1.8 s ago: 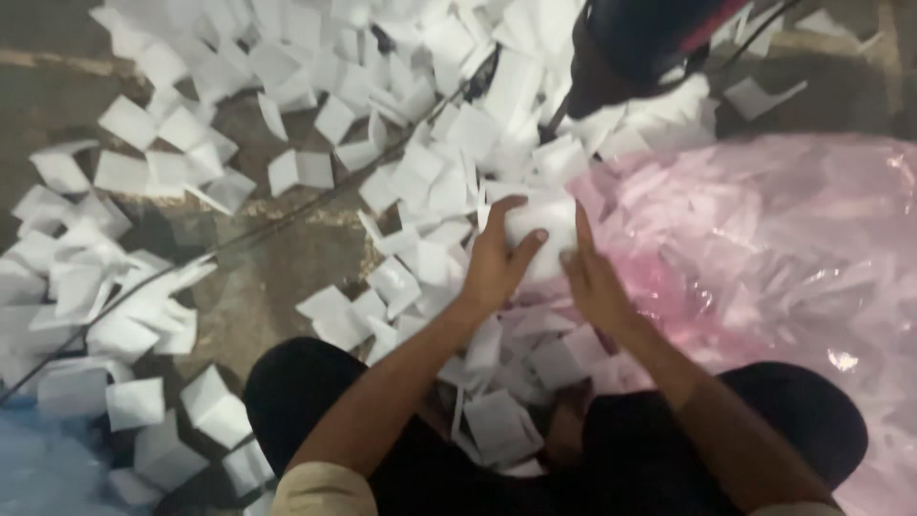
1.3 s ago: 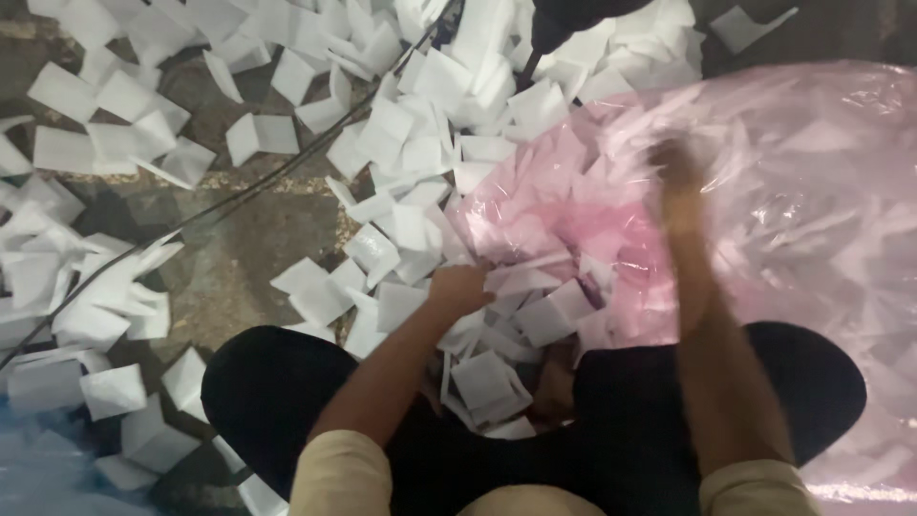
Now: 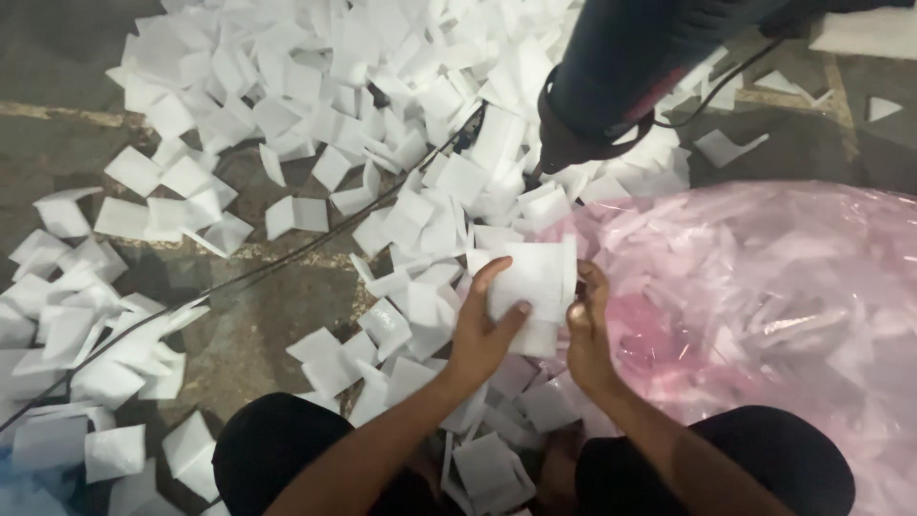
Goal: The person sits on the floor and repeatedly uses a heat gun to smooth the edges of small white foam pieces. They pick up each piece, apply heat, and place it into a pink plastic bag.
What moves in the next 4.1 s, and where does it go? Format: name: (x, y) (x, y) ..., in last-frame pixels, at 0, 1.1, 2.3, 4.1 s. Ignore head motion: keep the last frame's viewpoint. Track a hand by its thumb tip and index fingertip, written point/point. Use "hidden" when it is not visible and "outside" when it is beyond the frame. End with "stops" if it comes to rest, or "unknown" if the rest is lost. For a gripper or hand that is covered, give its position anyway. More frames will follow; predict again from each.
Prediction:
white folded foam piece: (524, 291) (515, 252) (524, 239) hidden
white foam triangle: (569, 275) hidden (563, 248) hidden
left hand: (527, 308)/(510, 261) (527, 238)/(508, 194) (525, 225)/(495, 174) (420, 383)/(425, 368)
right hand: (577, 301)/(579, 261) (564, 230)/(545, 212) (574, 246)/(550, 225) (573, 335)/(573, 327)

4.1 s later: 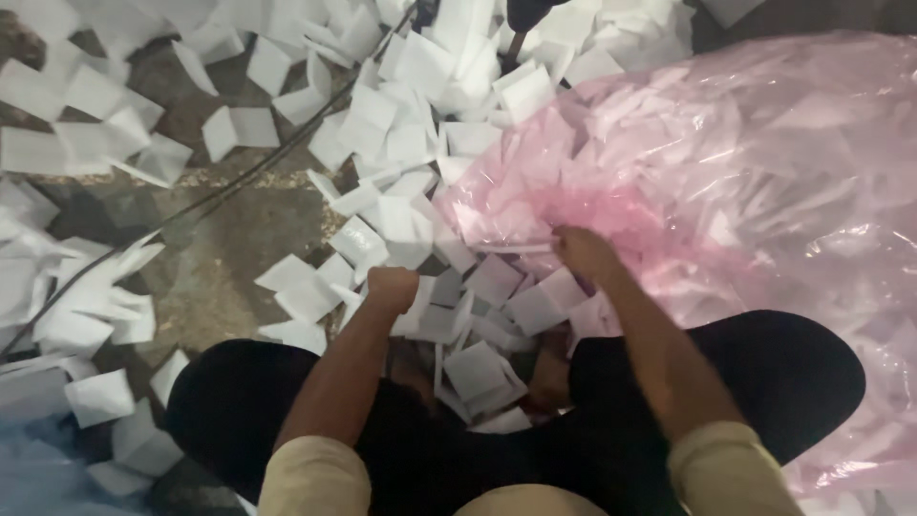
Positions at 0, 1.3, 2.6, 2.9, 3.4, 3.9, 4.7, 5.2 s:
white folded foam piece: (411, 304) (468, 182) (487, 159) (483, 190) (479, 192) (464, 70) (511, 181) hidden
white foam triangle: hidden (529, 174) hidden hidden (532, 190) (523, 91) hidden hidden
left hand: (403, 305)/(408, 290) (469, 216)/(458, 174) (495, 196)/(467, 122) (493, 241)/(467, 151) (484, 182)/(448, 112) (467, 45)/(432, 9) (484, 197)/(463, 145) (421, 266)/(431, 230)
right hand: (562, 244)/(562, 235) (539, 210)/(551, 147) (525, 194)/(537, 135) (505, 254)/(527, 175) (537, 201)/(537, 147) (543, 60)/(504, 58) (545, 186)/(550, 152) (609, 205)/(601, 194)

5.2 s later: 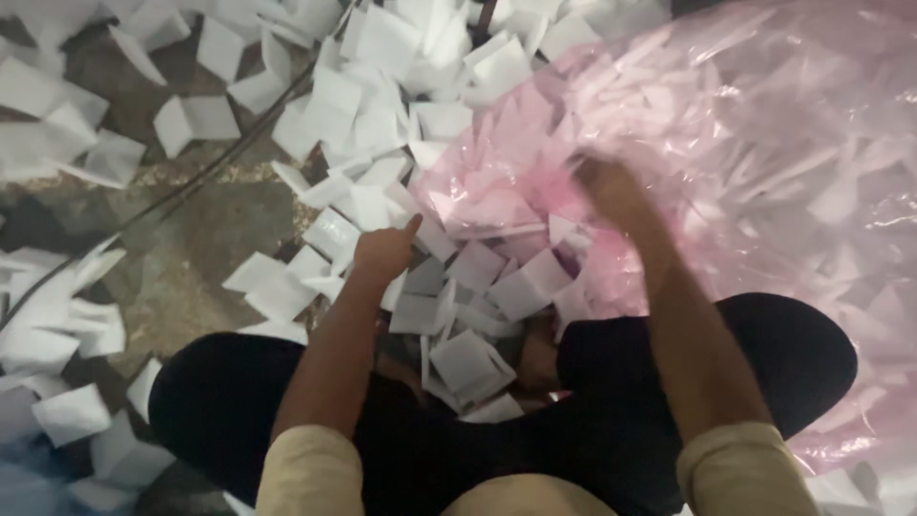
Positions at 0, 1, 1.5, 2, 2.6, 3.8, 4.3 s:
white folded foam piece: hidden (462, 165) (488, 182) (476, 185) (457, 121) (459, 181) (453, 86)
white foam triangle: hidden (561, 192) (579, 194) (518, 165) (508, 88) hidden (510, 91)
left hand: (409, 254)/(416, 216) (449, 172)/(451, 151) (462, 186)/(469, 163) (494, 221)/(445, 152) (449, 104)/(425, 57) (464, 200)/(422, 116) (449, 56)/(418, 27)
right hand: (596, 179)/(588, 168) (549, 139)/(533, 147) (611, 133)/(618, 117) (545, 190)/(531, 134) (534, 84)/(492, 69) (497, 213)/(525, 132) (534, 67)/(493, 72)

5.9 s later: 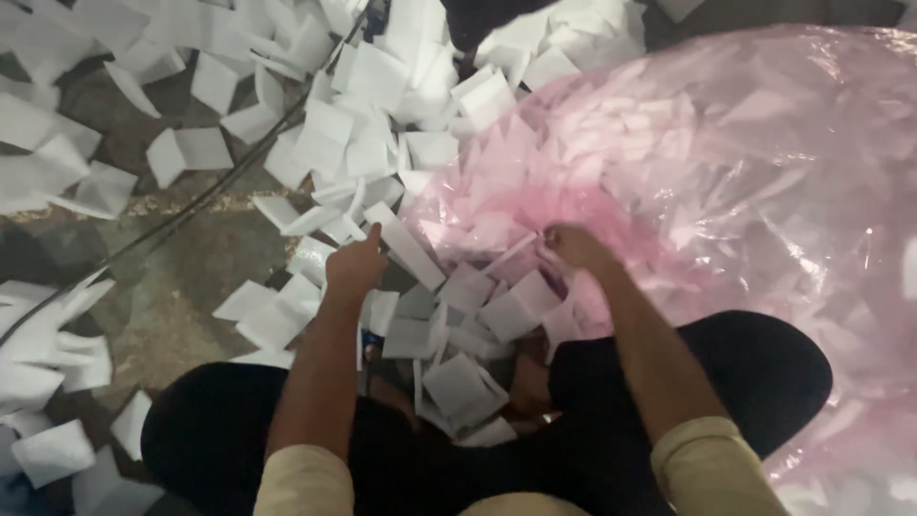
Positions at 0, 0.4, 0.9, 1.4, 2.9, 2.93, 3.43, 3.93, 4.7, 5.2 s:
white folded foam piece: hidden hidden (413, 179) (463, 208) (448, 173) (448, 175) (448, 201) (442, 119) (431, 183) hidden
white foam triangle: hidden hidden (551, 181) (516, 184) hidden hidden hidden (489, 124) hidden hidden
left hand: (380, 259)/(375, 225) (391, 246)/(381, 242) (401, 206)/(401, 193) (438, 199)/(434, 159) (450, 183)/(408, 121) (451, 192)/(410, 130) (452, 229)/(402, 150) (430, 102)/(396, 58) (433, 172)/(400, 127) (403, 285)/(387, 264)
right hand: (545, 237)/(541, 224) (552, 263)/(563, 255) (544, 195)/(554, 173) (519, 227)/(531, 157) (487, 187)/(499, 124) (486, 197)/(501, 129) (485, 222)/(504, 148) (508, 110)/(469, 111) (456, 206)/(480, 135) unknown

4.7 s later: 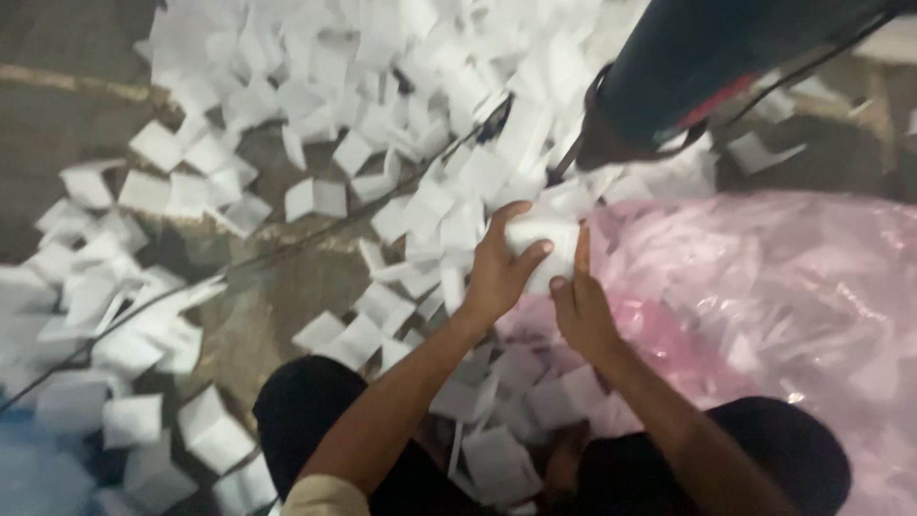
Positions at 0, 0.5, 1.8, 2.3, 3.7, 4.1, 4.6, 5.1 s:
white folded foam piece: hidden hidden (499, 345) (562, 275) (551, 241) (545, 256) (548, 247) (552, 164)
white foam triangle: hidden hidden hidden (626, 263) hidden hidden (590, 256) (601, 186)
left hand: (552, 241)/(531, 200) (473, 335)/(461, 313) (526, 327)/(522, 306) (550, 276)/(548, 230) (559, 250)/(540, 195) (549, 282)/(531, 216) (556, 234)/(530, 180) (565, 142)/(534, 102)

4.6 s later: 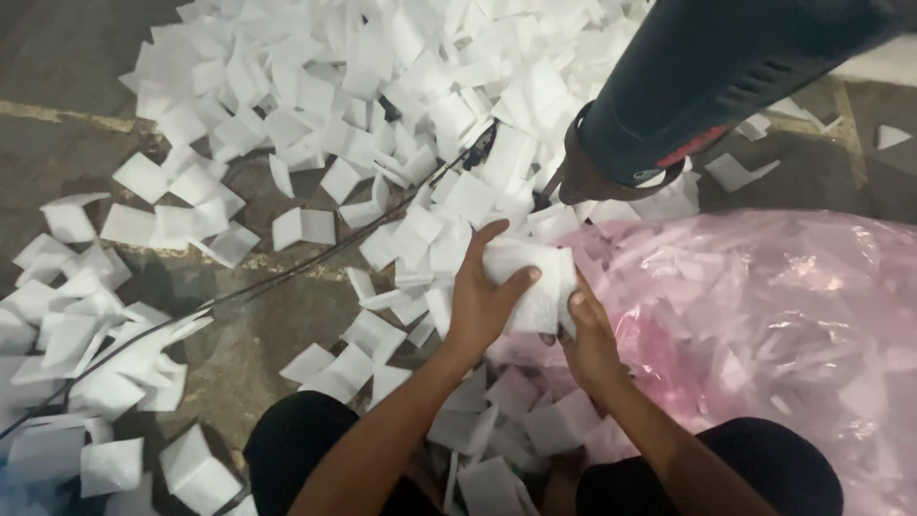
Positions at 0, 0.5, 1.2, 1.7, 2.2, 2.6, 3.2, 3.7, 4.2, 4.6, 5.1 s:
white folded foam piece: (527, 284) (527, 206) (529, 287) hidden hidden hidden hidden hidden hidden hidden hidden
white folded foam piece: hidden hidden hidden hidden hidden hidden hidden hidden hidden (512, 346) (554, 301)
white foam triangle: (567, 291) (573, 225) hidden hidden hidden hidden hidden hidden hidden hidden hidden
pink plastic bag of foam: (752, 330) (752, 330) (752, 330) (752, 330) (752, 330) (799, 340) (798, 337) (777, 328) stops
left hand: (535, 273)/(508, 223) (538, 186)/(507, 151) (518, 282)/(508, 252) (442, 306)/(436, 290) (457, 315)/(454, 313) (464, 319)/(469, 302) (461, 338)/(454, 333) (467, 345)/(459, 338) (505, 360)/(493, 354) (504, 362)/(512, 329) (533, 307)/(540, 277)
right hand: (577, 288)/(561, 260) (585, 201)/(554, 193) (557, 300)/(559, 264) (752, 277)/(736, 259) (608, 373)/(612, 365) (708, 316)/(716, 305) (682, 315)/(687, 302) (639, 354)/(643, 343) (642, 335)/(655, 326) (605, 356)/(610, 335) (674, 280)/(666, 243)

